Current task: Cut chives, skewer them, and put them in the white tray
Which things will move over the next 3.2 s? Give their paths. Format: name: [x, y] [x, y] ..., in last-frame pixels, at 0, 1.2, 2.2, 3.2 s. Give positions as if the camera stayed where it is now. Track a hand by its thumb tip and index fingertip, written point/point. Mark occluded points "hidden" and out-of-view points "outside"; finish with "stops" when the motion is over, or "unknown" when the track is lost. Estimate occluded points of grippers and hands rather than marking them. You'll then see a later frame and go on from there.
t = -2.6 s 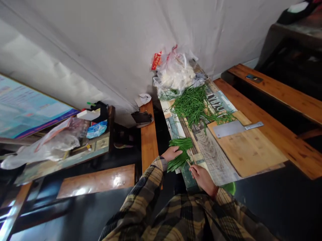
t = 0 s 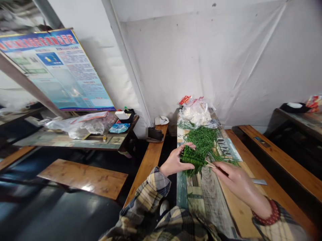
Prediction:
bunch of green chive skewers: [194, 160] [198, 168] [136, 167] outside
left hand: [196, 169]/[194, 146] [203, 186]/[205, 149] [92, 201]/[107, 189] outside
right hand: [214, 170]/[211, 167] [215, 168]/[214, 167] [154, 159]/[156, 157] outside

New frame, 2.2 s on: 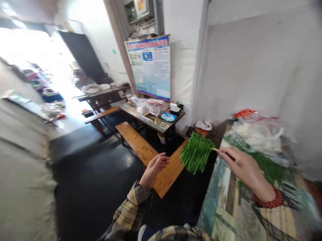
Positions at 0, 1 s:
bunch of green chive skewers: [197, 152] [51, 180]
left hand: [161, 157]/[166, 155] [55, 180]/[66, 180]
right hand: [220, 154]/[217, 153] [53, 188]/[62, 188]

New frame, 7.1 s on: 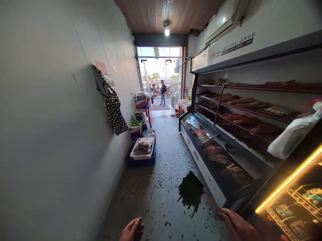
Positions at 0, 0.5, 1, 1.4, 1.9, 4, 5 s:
bunch of green chive skewers: [191, 191] [174, 134] [169, 116] [168, 109] [167, 104] [171, 95] [184, 95]
left hand: [145, 202]/[145, 205] [171, 135]/[171, 134] [168, 116]/[167, 115] [167, 108]/[168, 108] [167, 104]/[167, 104] [170, 95]/[171, 96] [183, 95]/[184, 96]

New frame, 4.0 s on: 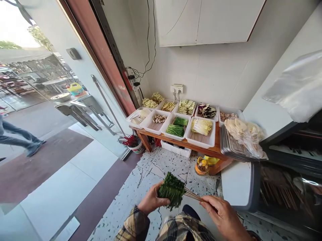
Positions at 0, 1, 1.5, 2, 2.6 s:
bunch of green chive skewers: [172, 190] [176, 115] [177, 108] [177, 113] [179, 114]
left hand: [171, 203]/[172, 188] [173, 114]/[173, 116] [174, 107]/[174, 109] [173, 112]/[173, 112] [176, 117]/[178, 111]
right hand: [204, 202]/[200, 204] [185, 119]/[184, 123] [181, 112]/[179, 115] [180, 117]/[179, 120] [180, 118]/[179, 121]

